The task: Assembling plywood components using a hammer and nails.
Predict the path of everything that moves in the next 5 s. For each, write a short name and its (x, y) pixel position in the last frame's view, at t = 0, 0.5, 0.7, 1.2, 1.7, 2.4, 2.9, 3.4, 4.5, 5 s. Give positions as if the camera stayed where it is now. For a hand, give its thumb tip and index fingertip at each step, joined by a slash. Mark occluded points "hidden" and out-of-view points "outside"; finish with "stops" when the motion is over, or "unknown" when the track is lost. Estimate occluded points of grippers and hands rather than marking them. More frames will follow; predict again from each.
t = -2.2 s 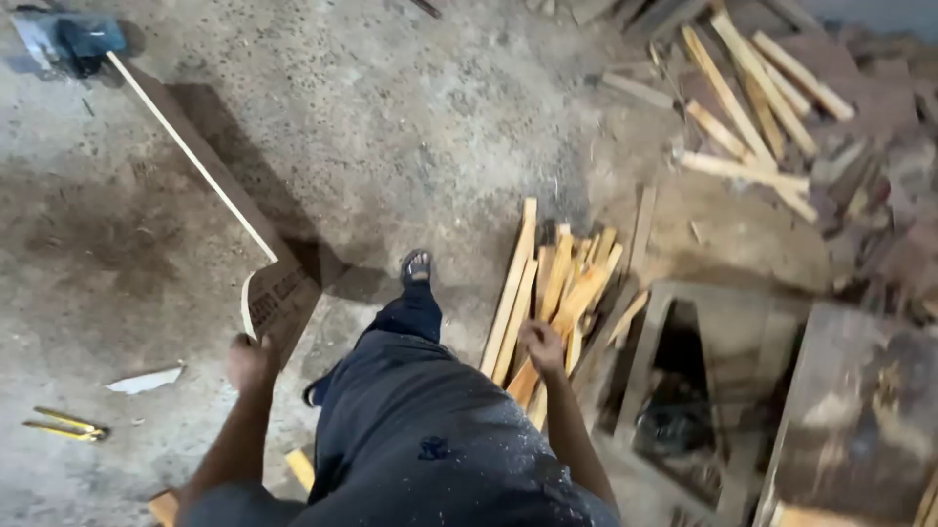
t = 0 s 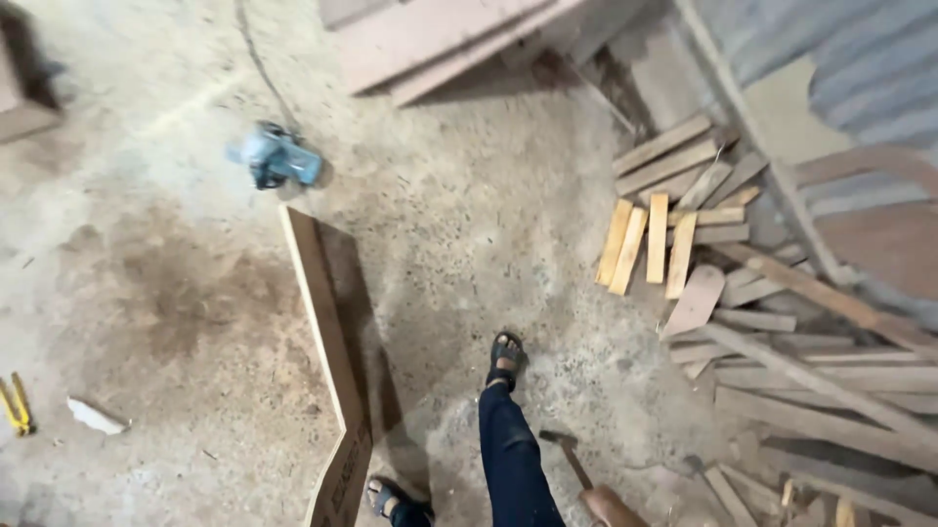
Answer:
L-shaped plywood panel with printed lettering: hidden hidden hidden outside (202, 517) (187, 453) (186, 404) (173, 389) (267, 425) (263, 424)
hammer with wooden handle: (572, 461) (517, 506) (484, 513) (498, 450) (548, 394) (439, 381) (413, 278) (431, 256) (326, 395) (287, 357)
right hand: (576, 489)/(585, 494) outside outside (522, 481)/(534, 465) (558, 425)/(579, 426) (464, 412)/(483, 396) (448, 305)/(471, 299) (455, 280)/(476, 278) (355, 387)/(371, 412) (318, 385)/(334, 412)

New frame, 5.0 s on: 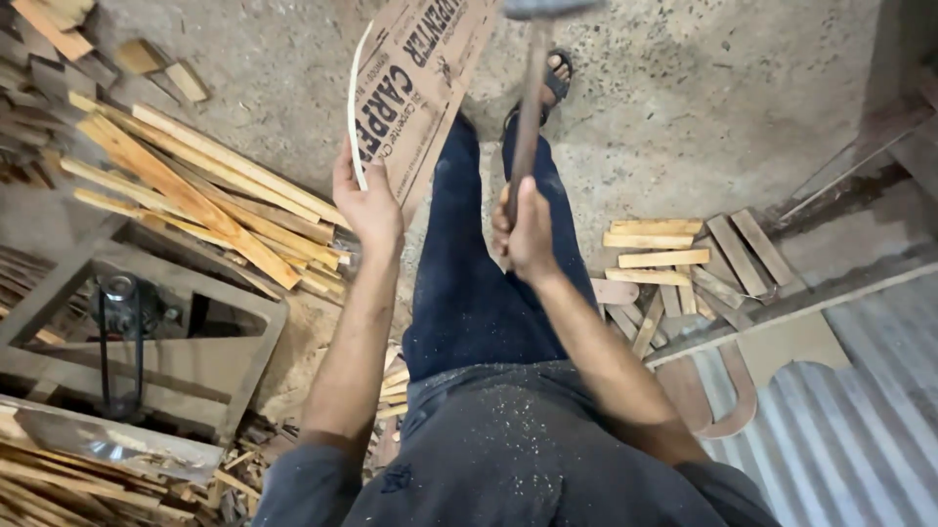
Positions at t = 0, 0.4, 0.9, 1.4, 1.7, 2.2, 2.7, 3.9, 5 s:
L-shaped plywood panel with printed lettering: (418, 81) (426, 63) (430, 50) outside outside outside outside outside outside
hammer with wooden handle: (529, 110) (469, 158) (516, 120) (475, 138) (530, 51) outside outside outside outside
left hand: (375, 159)/(353, 136) (380, 160)/(354, 135) (368, 164)/(349, 143) (378, 161)/(353, 134) (386, 153)/(353, 118) (390, 165)/(355, 143) (387, 164)/(355, 146) (427, 104)/(388, 74) outside
right hand: (518, 187)/(495, 215) (495, 204)/(481, 235) (506, 189)/(488, 219) (495, 170)/(486, 197) (525, 87)/(531, 90) outside outside outside outside

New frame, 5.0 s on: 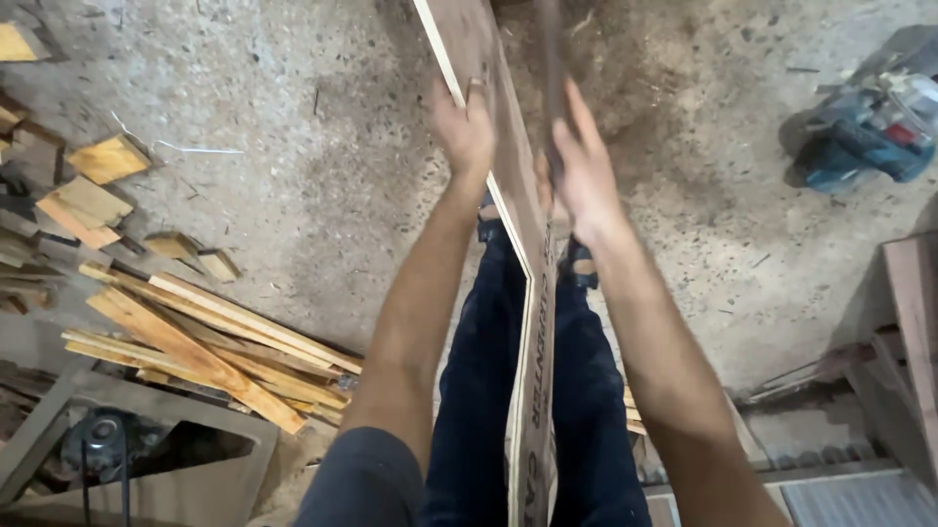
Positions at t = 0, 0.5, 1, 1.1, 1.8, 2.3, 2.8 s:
L-shaped plywood panel with printed lettering: (520, 220) (508, 234) (519, 239) (518, 229) (538, 223) (530, 236) (445, 298)
L-shaped plywood panel with dark smudge: hidden hidden hidden hidden hidden (522, 237) (442, 306)
hammer with wooden handle: (554, 81) (543, 82) (509, 57) (535, 40) (585, 22) outside outside
left hand: (474, 81)/(448, 64) (460, 84)/(443, 70) (468, 84)/(462, 75) (466, 81)/(448, 68) (486, 81)/(455, 71) (542, 150)/(519, 153) (394, 212)/(395, 214)
right hand: (561, 128)/(569, 86) (535, 28)/outside (506, 51)/(527, 10) (523, 37)/outside (554, 45)/outside (544, 494)/(572, 421) outside

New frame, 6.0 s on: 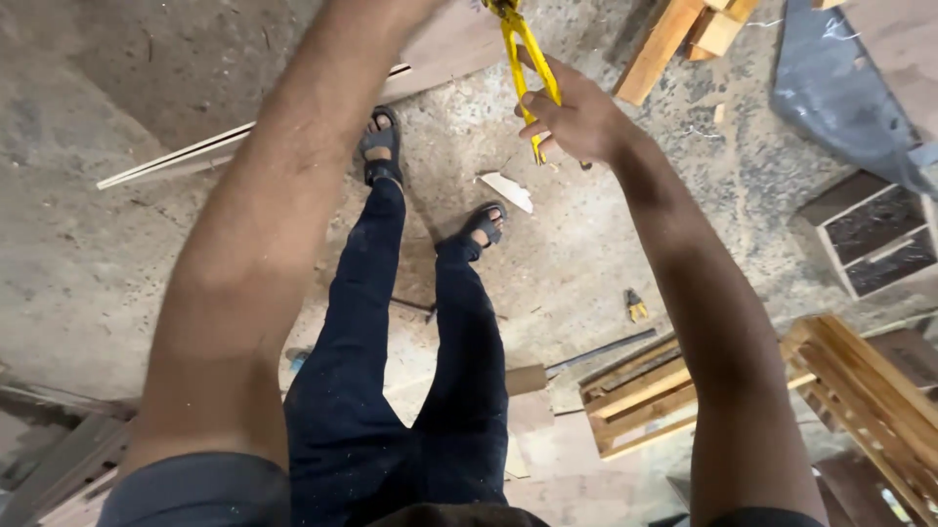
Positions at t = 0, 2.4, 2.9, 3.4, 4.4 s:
L-shaped plywood panel with dark smudge: hidden hidden hidden (342, 2) (138, 45)
yellow long-handled pincers: (528, 66) (488, 131) (476, 138) (512, 170) (326, 154)
right hand: (528, 100)/(522, 57) (488, 128)/(486, 118) (490, 126)/(495, 119) (504, 139)/(501, 150) (216, 150)/(241, 149)

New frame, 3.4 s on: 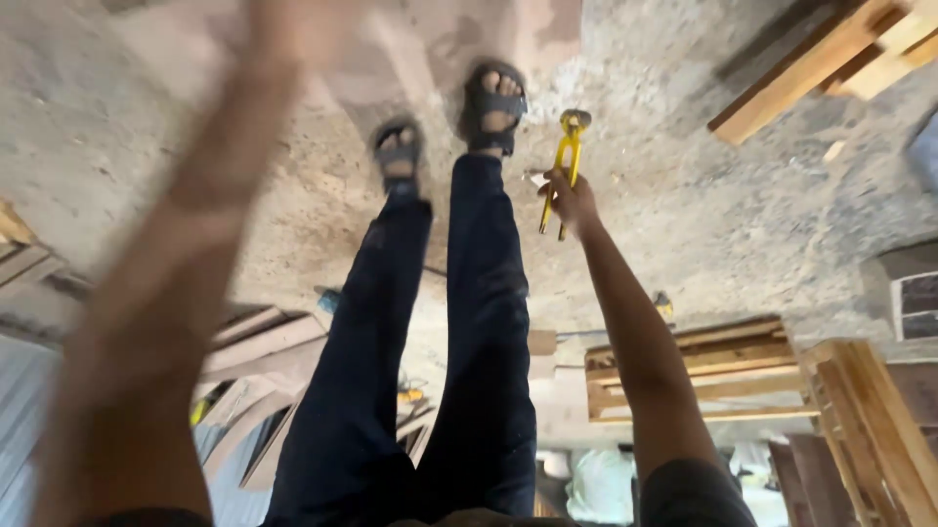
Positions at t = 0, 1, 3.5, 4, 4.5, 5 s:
L-shaped plywood panel with printed lettering: hidden hidden (263, 105) (115, 172) (126, 315) (134, 418)
L-shaped plywood panel with dark smudge: (396, 44) (161, 61) (380, 135) (477, 262) (311, 311) (220, 112)
yellow long-handled pincers: (564, 165) (332, 113) (631, 162) stops
left hand: (336, 58)/(327, 37) (176, 231)/(188, 220) (207, 129)/(205, 131) (97, 184)/(131, 191) unknown
right hand: (562, 169)/(555, 173) (248, 129)/(275, 125) (414, 177)/(405, 159) (533, 314)/(512, 320) (346, 367)/(379, 356) (358, 256)/(363, 229)

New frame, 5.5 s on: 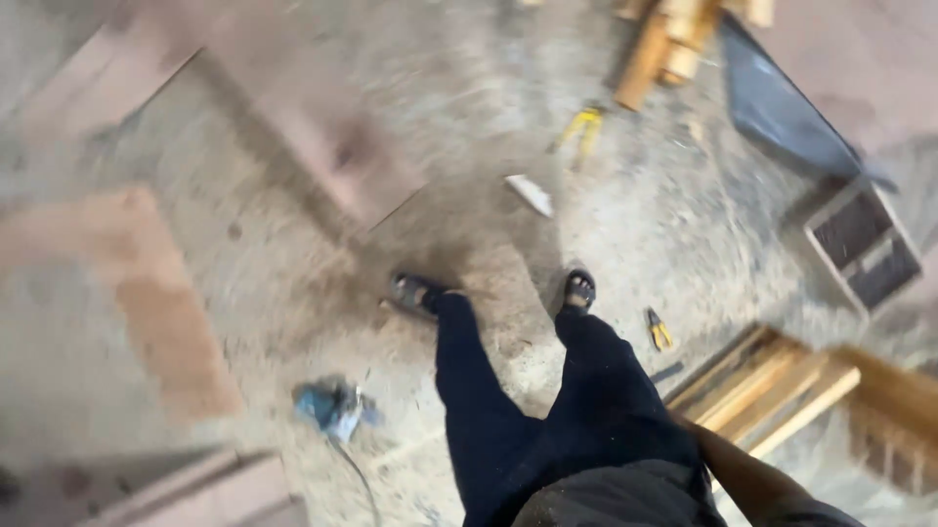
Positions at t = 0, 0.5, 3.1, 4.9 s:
handful of nails: hidden hidden (873, 305) (900, 284)
left hand: (449, 497)/(449, 480) (929, 405)/(886, 392) (884, 306)/(874, 306) (905, 271)/(899, 281)
right hand: (643, 364)/(649, 360) (728, 373)/(697, 371) (867, 292)/(870, 298) unknown

